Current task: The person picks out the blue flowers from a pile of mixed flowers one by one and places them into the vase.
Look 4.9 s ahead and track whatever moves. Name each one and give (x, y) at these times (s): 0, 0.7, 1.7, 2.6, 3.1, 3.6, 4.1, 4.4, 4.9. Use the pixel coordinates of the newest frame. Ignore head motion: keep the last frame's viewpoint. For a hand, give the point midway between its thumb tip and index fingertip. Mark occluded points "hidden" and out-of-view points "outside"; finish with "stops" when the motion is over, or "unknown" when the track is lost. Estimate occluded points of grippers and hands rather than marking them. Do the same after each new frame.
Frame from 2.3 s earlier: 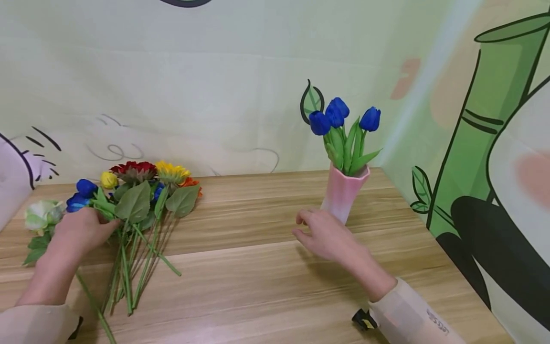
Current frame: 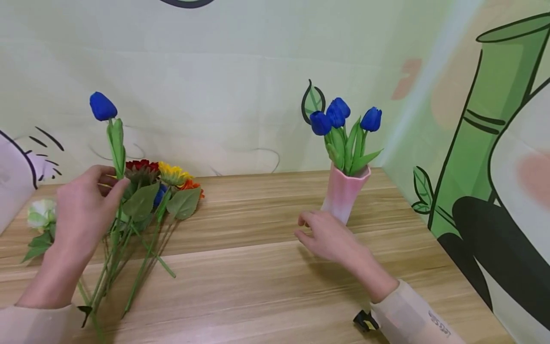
blue tulip: (119, 161) (148, 155) (216, 183) (254, 195) (252, 192) (253, 193) (251, 190) (248, 185) (241, 190)
left hand: (131, 176) (160, 177) (217, 198) (252, 210) (252, 207) (252, 207) (243, 203) (230, 207) (210, 211)
right hand: (293, 225) (292, 226) (276, 228) (250, 236) (250, 235) (250, 235) (256, 230) (262, 222) (272, 209)

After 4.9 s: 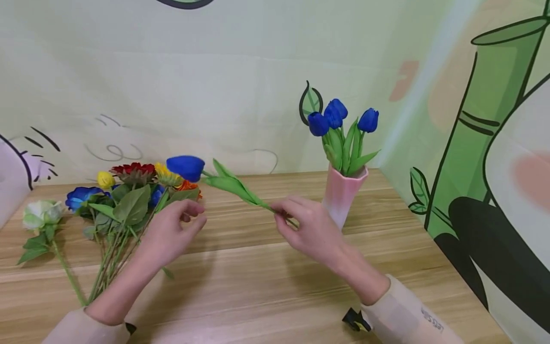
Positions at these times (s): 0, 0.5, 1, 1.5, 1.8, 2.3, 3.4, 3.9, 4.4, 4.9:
blue tulip: (239, 190) (228, 221) (230, 221) (241, 200) (262, 170) (314, 130) (317, 142) (319, 142) (326, 147) (332, 148)
right hand: (270, 210) (270, 206) (272, 200) (287, 182) (302, 166) (325, 154) (325, 163) (324, 161) (325, 161) (328, 163)

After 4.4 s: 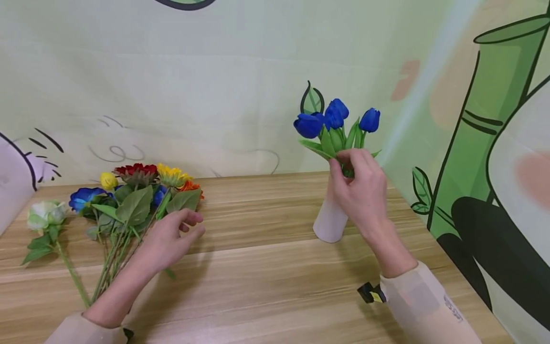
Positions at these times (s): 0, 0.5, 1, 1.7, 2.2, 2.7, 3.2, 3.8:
blue tulip: (327, 147) (333, 148) (336, 156) (333, 154) (334, 150) stops
left hand: (207, 219) (206, 220) (206, 222) (205, 222) (207, 222) (208, 219) (205, 219) (191, 214)
right hand: (327, 161) (329, 163) (333, 170) (330, 172) (330, 168) (312, 184) (291, 217) (290, 221)

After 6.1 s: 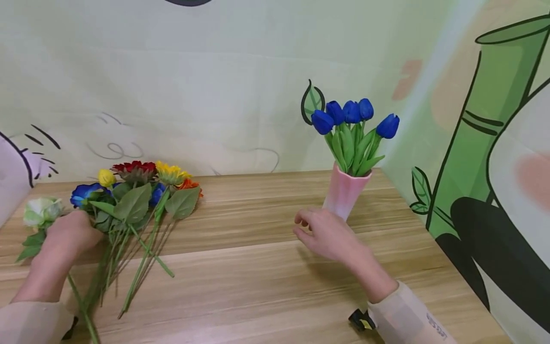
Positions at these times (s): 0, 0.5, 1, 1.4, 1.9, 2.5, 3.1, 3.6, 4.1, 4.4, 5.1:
blue rose: (85, 197) (84, 190) (84, 174) (98, 161) (123, 155) (167, 155) (202, 166) (232, 174) (244, 181) stops
right hand: (290, 224) (290, 223) (290, 223) (290, 223) (291, 223) (288, 226) (278, 230) (261, 235) (248, 248) (249, 249) (251, 239)

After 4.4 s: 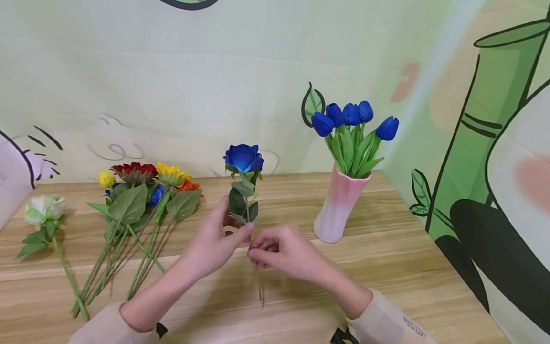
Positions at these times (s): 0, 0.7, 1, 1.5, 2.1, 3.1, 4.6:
blue rose: (244, 181) (245, 185) (243, 186) (244, 184) (230, 193) (225, 217) (315, 120)
left hand: (251, 213) (249, 215) (251, 214) (251, 220) (237, 223) unknown
right hand: (249, 250) (251, 239) (253, 237) (262, 226) (270, 211) (283, 193) (325, 162)

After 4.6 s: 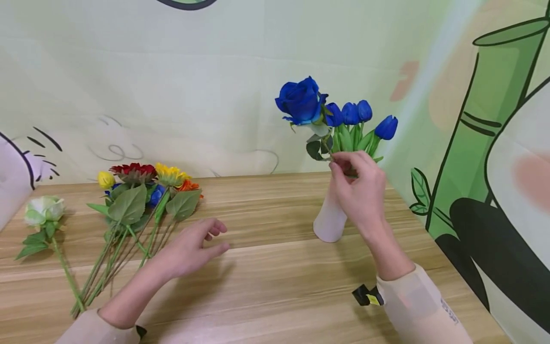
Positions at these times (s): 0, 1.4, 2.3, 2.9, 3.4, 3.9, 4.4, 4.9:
blue rose: (314, 119) (326, 131) (331, 134) (331, 136) (333, 138) (338, 140) (336, 140) (337, 148)
left hand: (229, 232) (227, 233) (216, 225) (214, 227) stops
right hand: (325, 161) (336, 169) (333, 167) (333, 166) (330, 165) (332, 166) (332, 157) (334, 170)

